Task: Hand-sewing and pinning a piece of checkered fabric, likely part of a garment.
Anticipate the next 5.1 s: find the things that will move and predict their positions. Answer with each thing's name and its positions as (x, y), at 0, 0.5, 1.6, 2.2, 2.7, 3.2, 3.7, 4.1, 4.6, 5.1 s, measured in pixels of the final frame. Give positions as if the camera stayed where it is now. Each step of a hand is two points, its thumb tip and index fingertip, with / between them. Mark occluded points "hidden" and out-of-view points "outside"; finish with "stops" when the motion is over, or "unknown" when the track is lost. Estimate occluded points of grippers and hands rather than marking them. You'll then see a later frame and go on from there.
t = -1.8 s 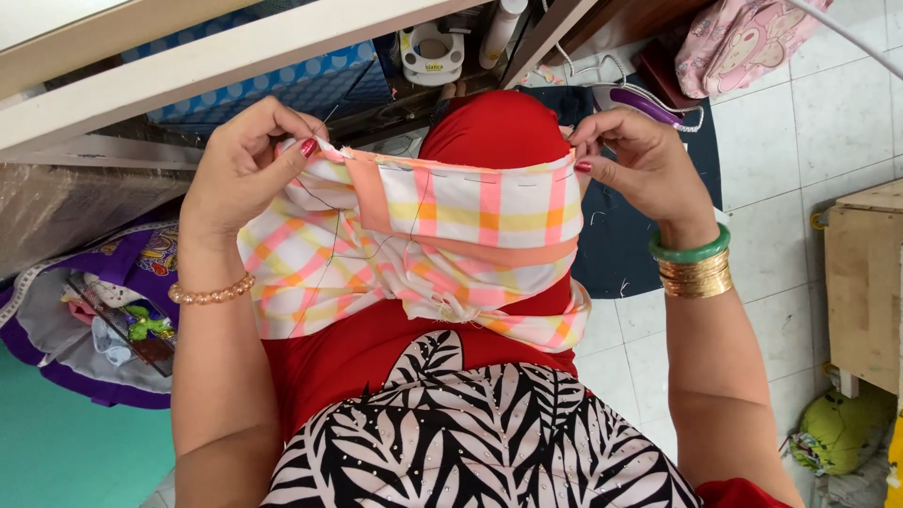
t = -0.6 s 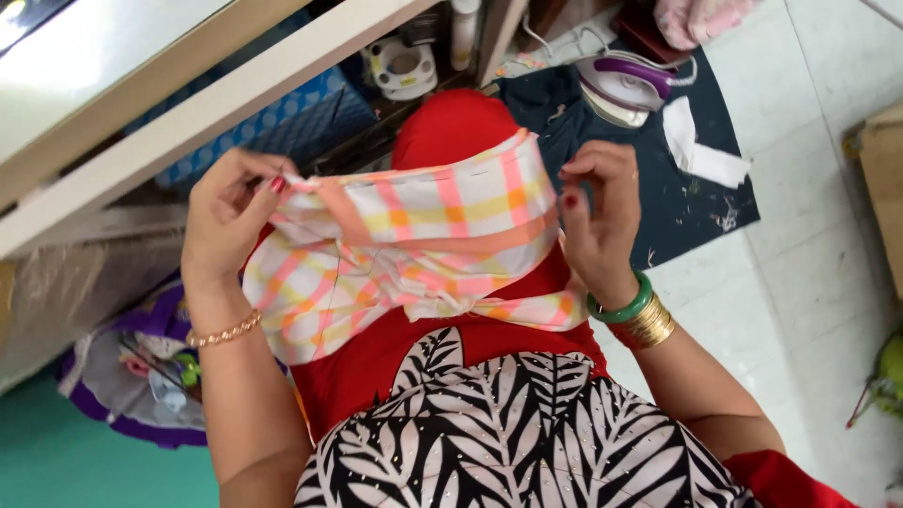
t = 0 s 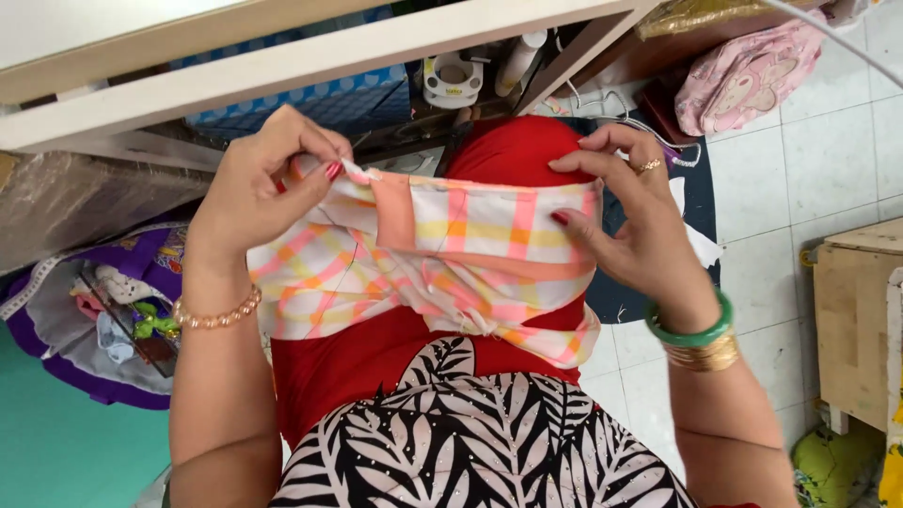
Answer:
pink, yellow and white checkered fabric: (435, 254) (447, 238) (456, 234) (454, 236) (449, 243) (459, 249) (443, 236) (443, 237) (429, 244) (426, 241)
sewing needle with dark thread: hidden hidden (341, 126) (337, 129) (328, 139) (319, 149) (310, 159) (299, 169) (283, 185) hidden
left hand: (331, 163)/(335, 169) (318, 165)/(325, 165) (322, 145)/(333, 143) (318, 151)/(326, 148) (306, 163)/(314, 164) (300, 173)/(309, 170) (294, 173)/(303, 175) (284, 189)/(290, 194) (266, 191)/(271, 194) (269, 218)/(280, 221)
right hand: (560, 207)/(558, 166) (603, 189)/(614, 171) (606, 204)/(598, 193) (613, 185)/(598, 173) (594, 203)/(592, 173) (600, 211)/(615, 198) (590, 220)/(592, 208) (559, 199)/(525, 172) (545, 207)/(524, 195) (508, 203)/(513, 200)

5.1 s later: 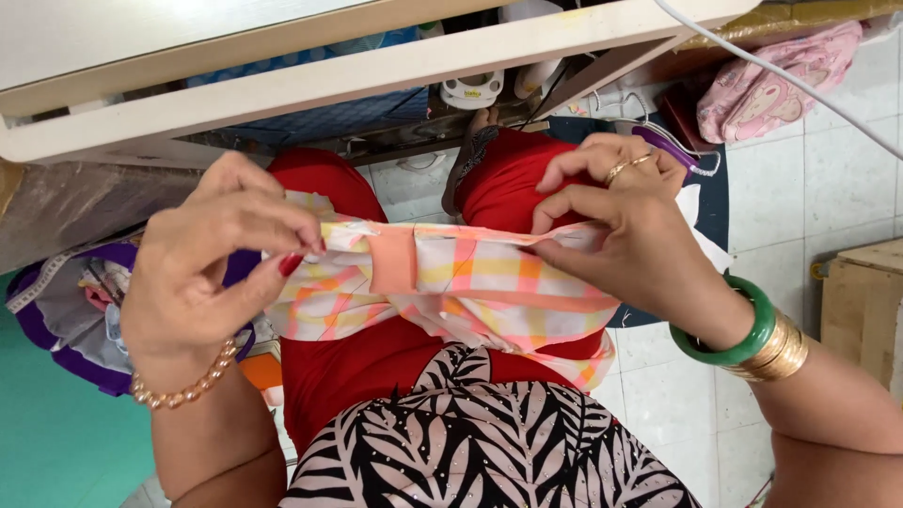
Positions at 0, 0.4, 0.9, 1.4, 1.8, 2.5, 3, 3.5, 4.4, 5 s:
pink, yellow and white checkered fabric: (449, 285) (448, 281) (436, 267) (432, 280) (428, 269) (434, 272) (438, 266) (439, 262) (416, 252) (416, 255)
sewing needle with dark thread: hidden hidden hidden hidden hidden hidden (461, 223) (460, 220) (481, 211) (496, 206)
left hand: (291, 263)/(302, 264) (289, 281)/(301, 281) (335, 180)/(342, 184) (354, 307)/(353, 317) (344, 237)/(340, 261) (434, 241)/(412, 247) (444, 237)/(417, 235) (442, 236)/(424, 236) (486, 200)/(486, 215) (482, 212)/(482, 223)
right hand: (533, 242)/(539, 241) (545, 231)/(547, 249) (522, 231)/(511, 222) (567, 263)/(550, 257) (502, 232)/(507, 225) (508, 221)/(483, 207) (510, 223)/(491, 206) (516, 221)/(494, 209) (523, 224)/(502, 174) (517, 227)/(534, 190)

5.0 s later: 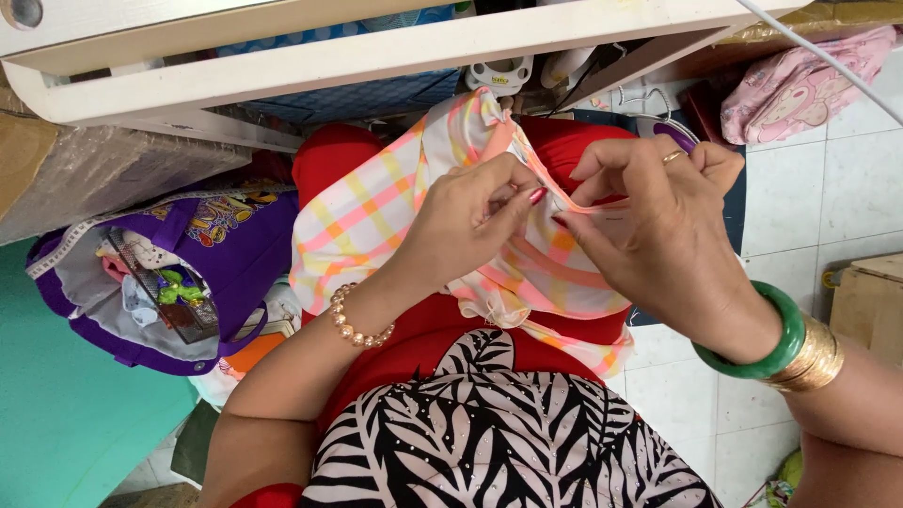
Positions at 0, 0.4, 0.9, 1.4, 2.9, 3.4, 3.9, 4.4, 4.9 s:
pink, yellow and white checkered fabric: (459, 237) (467, 241) (468, 240) (469, 237) (479, 236) (479, 236) (477, 226) (480, 233) (480, 233)
sewing needle with dark thread: (545, 190) (529, 187) (533, 196) (546, 206) (548, 207) (549, 192) (574, 210) (581, 195) (577, 197)
left hand: (529, 196)/(528, 208) (516, 194)/(525, 203) (523, 201)/(535, 209) (538, 211)/(539, 229) (537, 209)/(530, 224) (534, 190)/(523, 211) (581, 216)/(551, 235) (562, 197)/(553, 222) (560, 196)/(550, 220)
right hand: (564, 213)/(588, 175) (568, 205)/(566, 161) (575, 210)/(563, 199) (576, 209)/(566, 204) (583, 221)/(570, 205) (593, 212)/(598, 216) (599, 208)/(606, 206) (600, 213)/(621, 208) (615, 220)/(594, 217)

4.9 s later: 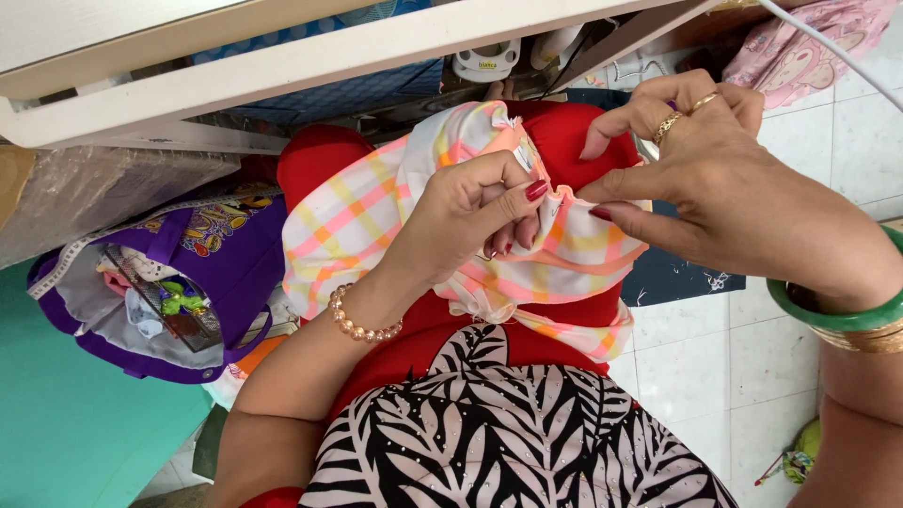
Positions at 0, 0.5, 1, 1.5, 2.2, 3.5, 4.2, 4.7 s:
pink, yellow and white checkered fabric: (460, 234) (459, 235) (460, 234) (457, 235) (452, 243) (462, 257) (481, 253) (480, 250)
sewing needle with dark thread: (556, 192) (559, 193) (566, 185) (553, 201) (565, 207) (541, 226) (723, 216) (820, 279)
left hand: (538, 192)/(530, 217) (546, 190)/(527, 215) (552, 193)/(540, 217) (533, 192)/(534, 216) (551, 230)/(537, 175) (488, 147)/(472, 160) (461, 138)/(451, 147) (455, 137)/(446, 149)
right hand: (598, 212)/(577, 210) (606, 195)/(584, 206) (582, 184)/(578, 182) (573, 220)/(578, 207) (579, 207)/(574, 200) (573, 210)/(564, 217) (750, 209)/(734, 214) (829, 291)/(823, 291)

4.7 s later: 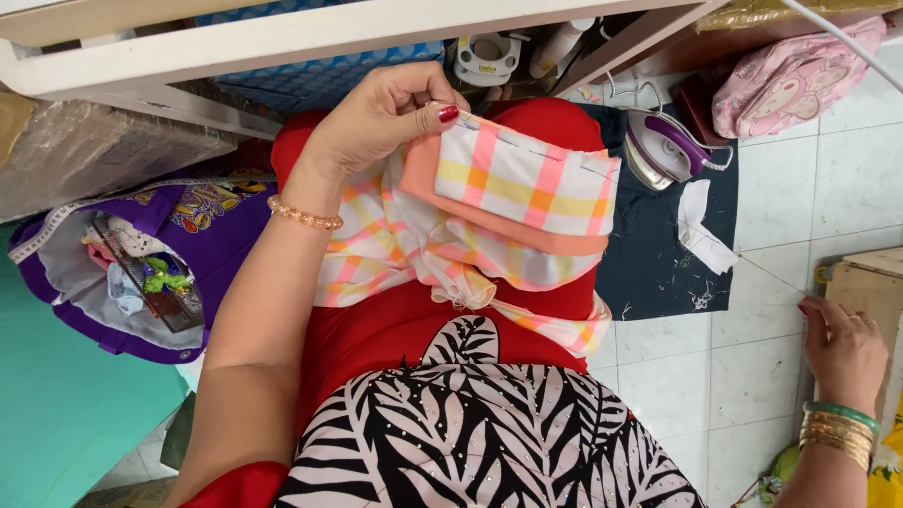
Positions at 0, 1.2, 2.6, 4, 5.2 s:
pink, yellow and white checkered fabric: (473, 226) (460, 268) (358, 356) (344, 275) (309, 259)
sewing needle with dark thread: (800, 294) hidden (340, 329) (179, 251) (187, 243)
left hand: (455, 111)/(445, 124) (287, 243)/(276, 261) (289, 379)/(306, 368) (179, 261)/(182, 257) (176, 252)/(183, 248)
right hand: (809, 305)/(803, 305) (621, 346)/(606, 351) (389, 304)/(369, 278) (371, 242)/(372, 206) (336, 166)/(320, 133)

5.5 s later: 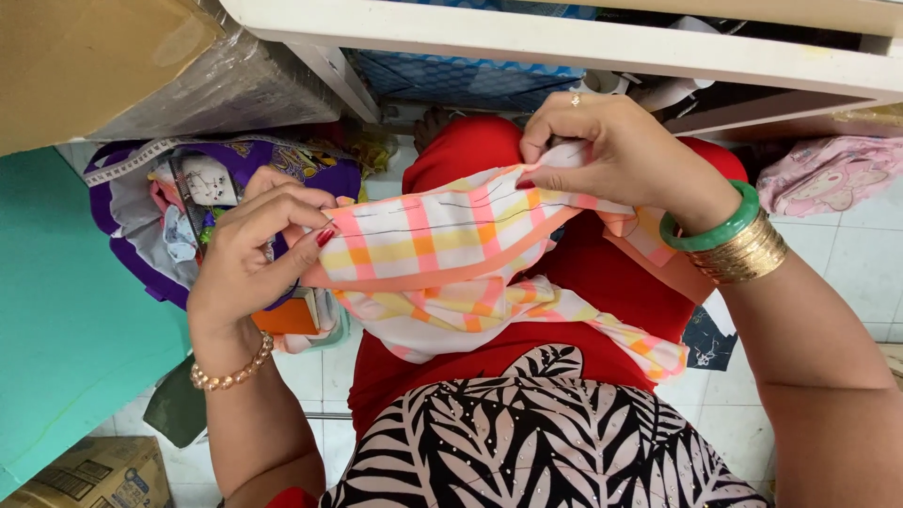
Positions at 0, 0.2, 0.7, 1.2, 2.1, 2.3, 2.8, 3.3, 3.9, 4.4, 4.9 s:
pink, yellow and white checkered fabric: (466, 262) (466, 282) (497, 282) (491, 258) (498, 254) (487, 255) (491, 262) stops
sewing needle with dark thread: (332, 222) (332, 222) (332, 224) (377, 184) (450, 205) (455, 152) (462, 162) stops
left hand: (323, 229)/(331, 226) (320, 271)/(320, 271) (320, 231)/(320, 230) (360, 183)/(367, 186) (448, 200)/(452, 205) (451, 160)/(450, 158) (457, 169)/(461, 168) (454, 167)/(456, 167) (457, 163)/(460, 163) (455, 166)/(460, 164) (449, 165)/(455, 166)
right hand: (527, 183)/(533, 166) (558, 225)/(575, 218) (567, 221)/(550, 197) (537, 194)/(530, 189) (561, 213)/(539, 200) (542, 206)/(526, 193) (519, 237)/(523, 209) (527, 235)/(525, 204) (524, 218)/(530, 198) (523, 220)/(533, 203) (523, 218)/(521, 206)

